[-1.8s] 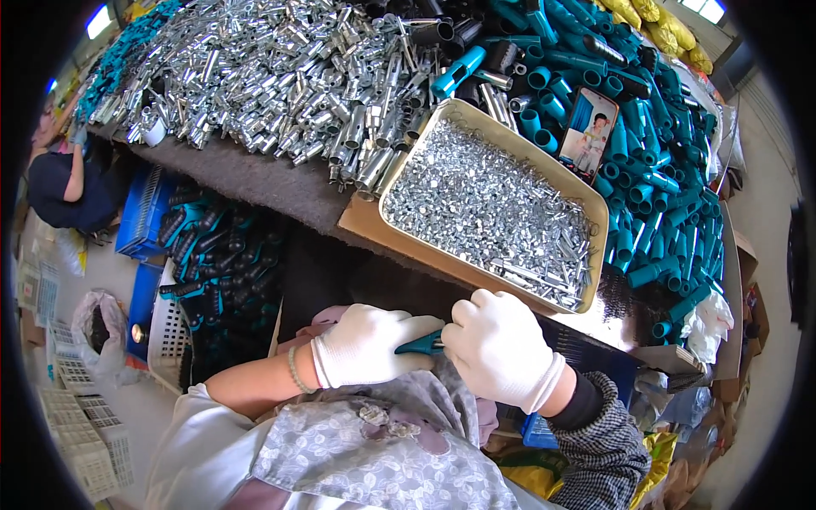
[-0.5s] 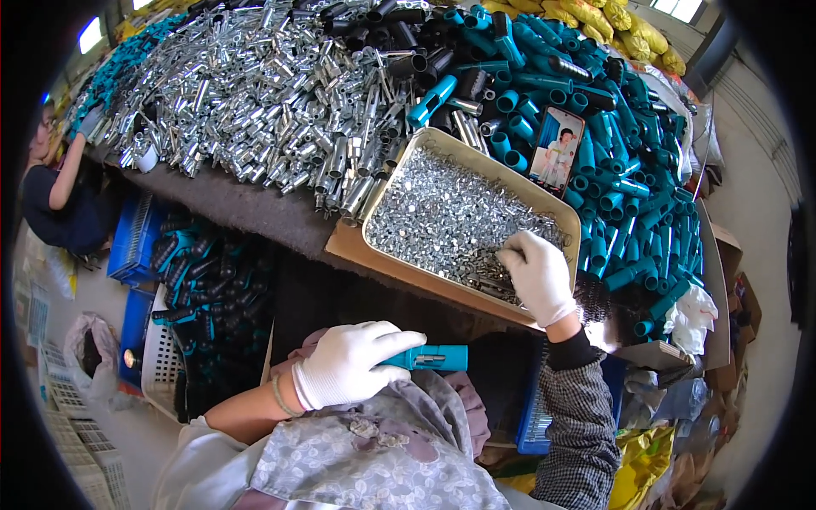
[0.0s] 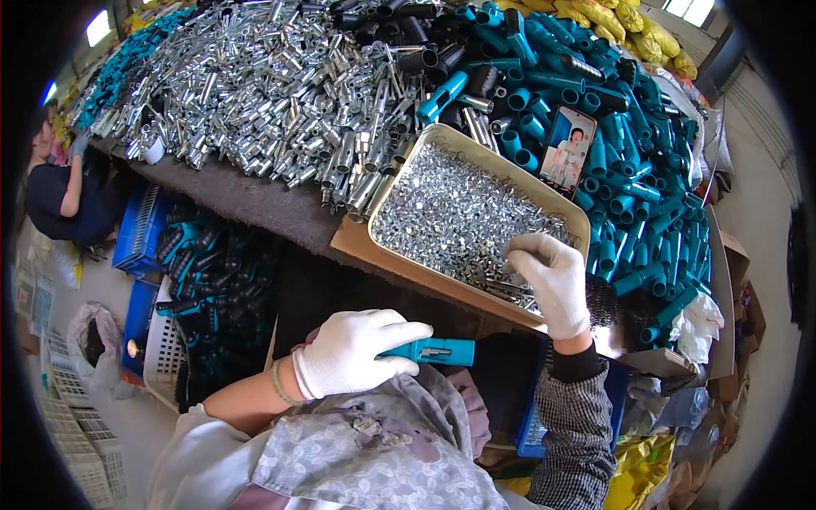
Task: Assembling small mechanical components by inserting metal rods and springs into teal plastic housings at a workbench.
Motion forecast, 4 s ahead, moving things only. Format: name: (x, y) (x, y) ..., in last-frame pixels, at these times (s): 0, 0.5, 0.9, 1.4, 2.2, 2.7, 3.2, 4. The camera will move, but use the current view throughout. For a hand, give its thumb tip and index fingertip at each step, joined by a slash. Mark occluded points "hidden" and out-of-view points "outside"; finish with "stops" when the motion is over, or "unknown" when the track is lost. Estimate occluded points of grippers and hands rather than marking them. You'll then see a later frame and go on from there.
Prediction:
teal housing with metal tube: (431, 352) (425, 356) (418, 348) (437, 344) (430, 314) (419, 305) (428, 312) (367, 266)
left hand: (411, 368)/(426, 332) (408, 365)/(441, 303) (407, 360)/(437, 301) (417, 366)/(428, 328) (413, 330)/(422, 313) (404, 329)/(416, 301) (405, 339)/(419, 307) (339, 269)/(377, 264)
right hand: (512, 255)/(507, 252) (424, 339)/(435, 327) (428, 362)/(431, 333) (486, 291)/(491, 280) (514, 245)/(515, 243) (468, 311)/(478, 314) (421, 323)/(439, 301) (492, 79)/(503, 71)

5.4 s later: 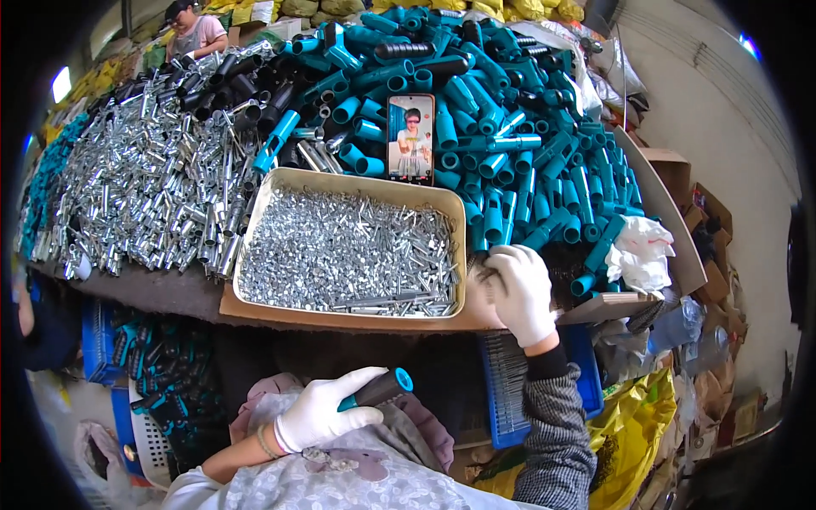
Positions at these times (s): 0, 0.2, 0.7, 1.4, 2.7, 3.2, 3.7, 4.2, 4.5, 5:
teal housing with metal tube: (353, 400) (342, 382) (310, 381) (283, 382) (269, 439) (264, 398) (262, 414) (267, 412) (270, 442) (272, 422)
black grip sleeve: (379, 389) (363, 367) (326, 364) (290, 361) (298, 437) (278, 390) (278, 417) (286, 410) (283, 446) (281, 416)
dark coil spring: (488, 273) (397, 352) (379, 343) (345, 337) hidden hidden hidden hidden hidden hidden
teal and black pistol handle: (399, 56) (399, 56) (399, 56) (411, 189) (371, 393) (337, 394) (356, 391) (364, 422) (351, 452) (313, 403)
left hand: (383, 419)/(383, 370) (372, 399)/(367, 347) (344, 399)/(335, 341) (314, 398)/(306, 343) (296, 449)/(321, 431) (290, 414)/(287, 374) (281, 439)/(293, 407) (284, 429)/(287, 389) (280, 440)/(277, 417) (289, 431)/(285, 416)
right hand: (494, 278)/(492, 266) (428, 344)/(420, 334) (401, 167)/(388, 156) (432, 180)/(420, 171) (364, 435)/(329, 432) (364, 391)/(349, 343) (348, 417)/(313, 409) (341, 398)/(326, 391) (403, 357)/(369, 338) (339, 394)/(322, 366)

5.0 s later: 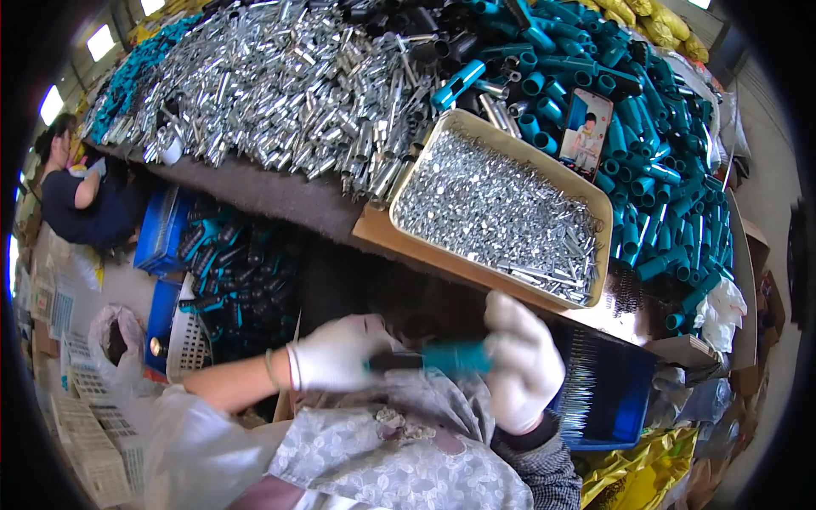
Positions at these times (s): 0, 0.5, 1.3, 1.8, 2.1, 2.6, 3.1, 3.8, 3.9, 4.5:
teal housing with metal tube: (371, 363) (368, 325) (367, 326) (366, 328) (391, 335) (464, 337) (430, 344) (424, 350) (427, 349) (443, 340)
black grip sleeve: (399, 362) (387, 319) (375, 329) (394, 329) (428, 345) (458, 382) hidden hidden hidden hidden
teal and black pistol handle: (465, 358) (452, 317) (453, 360) (470, 353) (483, 368) (458, 403) hidden hidden hidden (508, 375)
metal nozzle tip: hidden hidden hidden hidden hidden hidden hidden (379, 133) (380, 132) (375, 297)
left hand: (387, 377)/(389, 361) (393, 354)/(397, 336) (374, 326)/(374, 314) (375, 321)/(385, 310) (399, 325)/(401, 318) (385, 194)/(383, 172) (384, 191)/(382, 172) (382, 145)/(380, 130) (383, 144)/(379, 131) (372, 267)/(393, 262)
right hand: (496, 355)/(490, 323) (491, 399)/(475, 363) (501, 352)/(493, 358) (602, 171)/(595, 136) (504, 223)/(505, 216) (448, 353)/(437, 329) (421, 360)/(418, 324) (414, 360)/(410, 331) (419, 358)/(413, 329) (428, 349)/(438, 317)

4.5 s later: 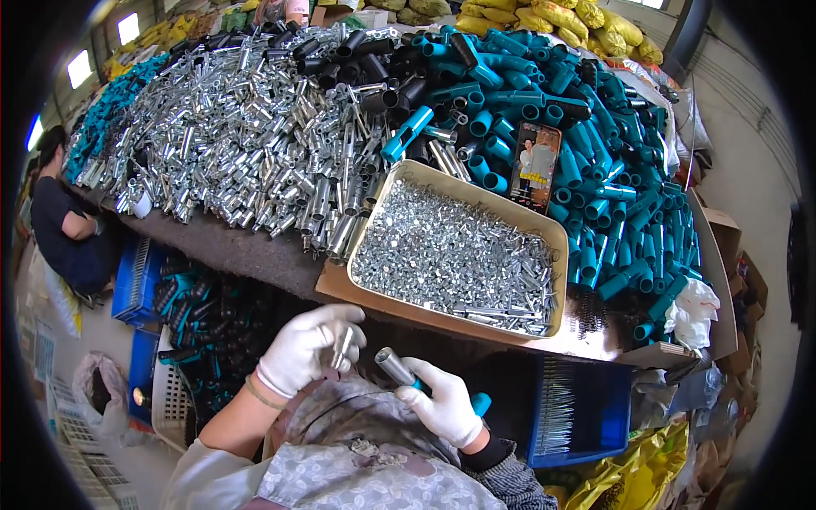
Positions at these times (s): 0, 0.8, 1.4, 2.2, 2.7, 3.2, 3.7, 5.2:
teal housing with metal tube: (411, 381) (410, 401) (418, 399) (419, 403) (428, 413) (428, 427) (424, 388) (430, 413)
teal and black pistol handle: (477, 407) (495, 412) (506, 408) (502, 412) (469, 447) (472, 458) (519, 401) (470, 451)
metal nozzle tip: (342, 348) (375, 386) (371, 381) (372, 382) (399, 407) (393, 427) (379, 373) (403, 391)
left hand: (335, 321)/(355, 314) (392, 378)/(395, 358) (375, 405)/(399, 357) (375, 389)/(384, 375) (381, 415)/(401, 402) (389, 444)/(397, 417) (380, 366)/(381, 370) (394, 428)/(403, 379)
right hand: (397, 391)/(403, 360) (391, 411)/(390, 385) (405, 411)/(403, 384) (405, 413)/(404, 388) (418, 422)/(405, 405) (421, 438)/(409, 431) (404, 398)/(410, 382) (432, 421)/(419, 409)

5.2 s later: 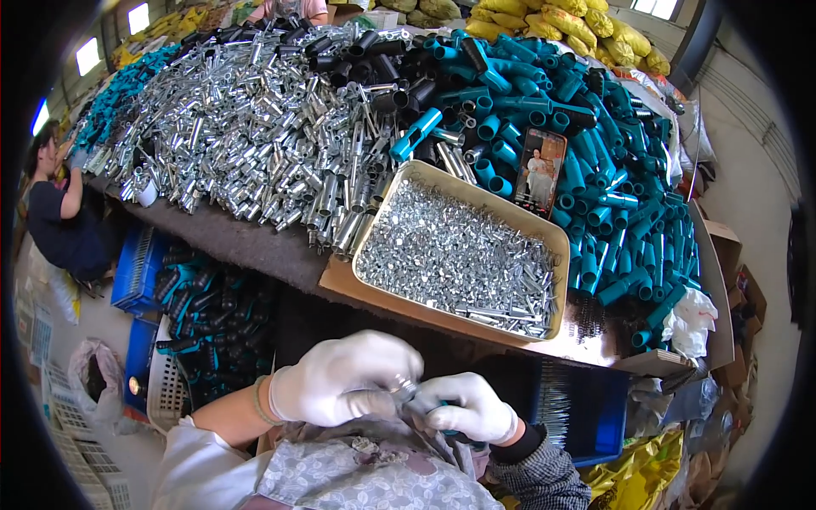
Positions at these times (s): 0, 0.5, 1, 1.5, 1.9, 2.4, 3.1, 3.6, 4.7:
teal housing with metal tube: (427, 411) (379, 385) (386, 392) (391, 387) (388, 393) (392, 387) hidden hidden (140, 364)
black grip sleeve: hidden (341, 401) (346, 402) (376, 390) (378, 386) (383, 385) hidden hidden (131, 371)
teal and black pistol handle: (467, 449) hidden hidden hidden hidden hidden hidden hidden (112, 380)
metal nozzle tip: (402, 388) (445, 342) (463, 358) hidden hidden hidden hidden hidden hidden
left hand: (391, 424)/(402, 375) (351, 427)/(355, 387) (347, 429)/(360, 393) (375, 407)/(386, 375) (383, 400)/(383, 378) (388, 397)/(387, 375) (397, 385)/(388, 375) (397, 381)/(388, 370) (123, 399)/(113, 373)
right hand: (430, 418)/(417, 407) (541, 205)/(543, 184) (484, 371)/(481, 345) (406, 354)/(406, 348) (385, 343)/(385, 337) (389, 331)/(388, 326) (386, 357)/(388, 353) (386, 356)/(389, 346) (392, 357)/(378, 364)

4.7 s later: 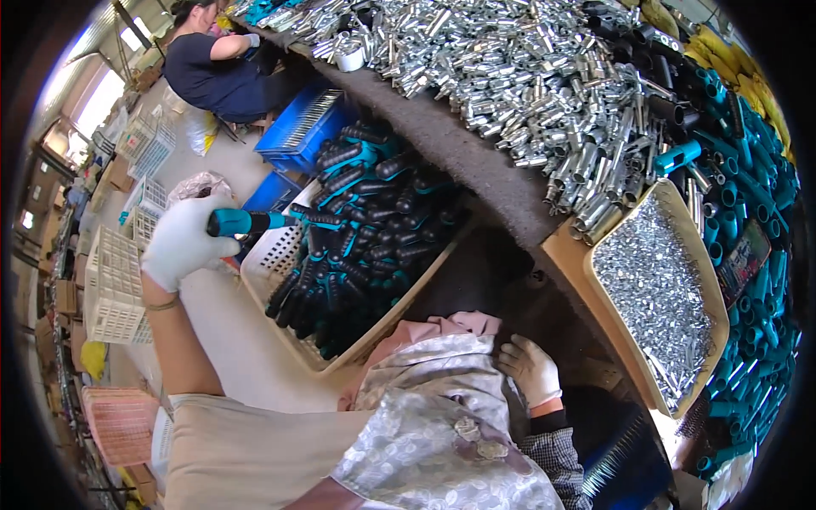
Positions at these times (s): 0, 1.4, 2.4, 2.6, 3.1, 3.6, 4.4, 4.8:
slotted metal tube: hidden (579, 189) (571, 339) (563, 360) (551, 372) (545, 287) (528, 293) (528, 291)
metal valve rod: hidden (681, 183) (596, 370) (576, 375) (558, 391) (568, 313) (542, 329) (542, 327)
left hand: (231, 248)/(233, 217) (577, 195)/(570, 181) (546, 278)/(553, 291) (540, 317)/(550, 323) (560, 380)/(567, 351) (551, 319)/(545, 271) (530, 302)/(540, 238) (528, 288)/(537, 230)
right hand: (531, 342)/(513, 339) (679, 188)/(684, 195) (603, 380)/(610, 359) (569, 380)/(569, 359) (559, 388)/(539, 375) (675, 331)/(675, 323) (666, 246)/(660, 237) (724, 243)/(730, 242)

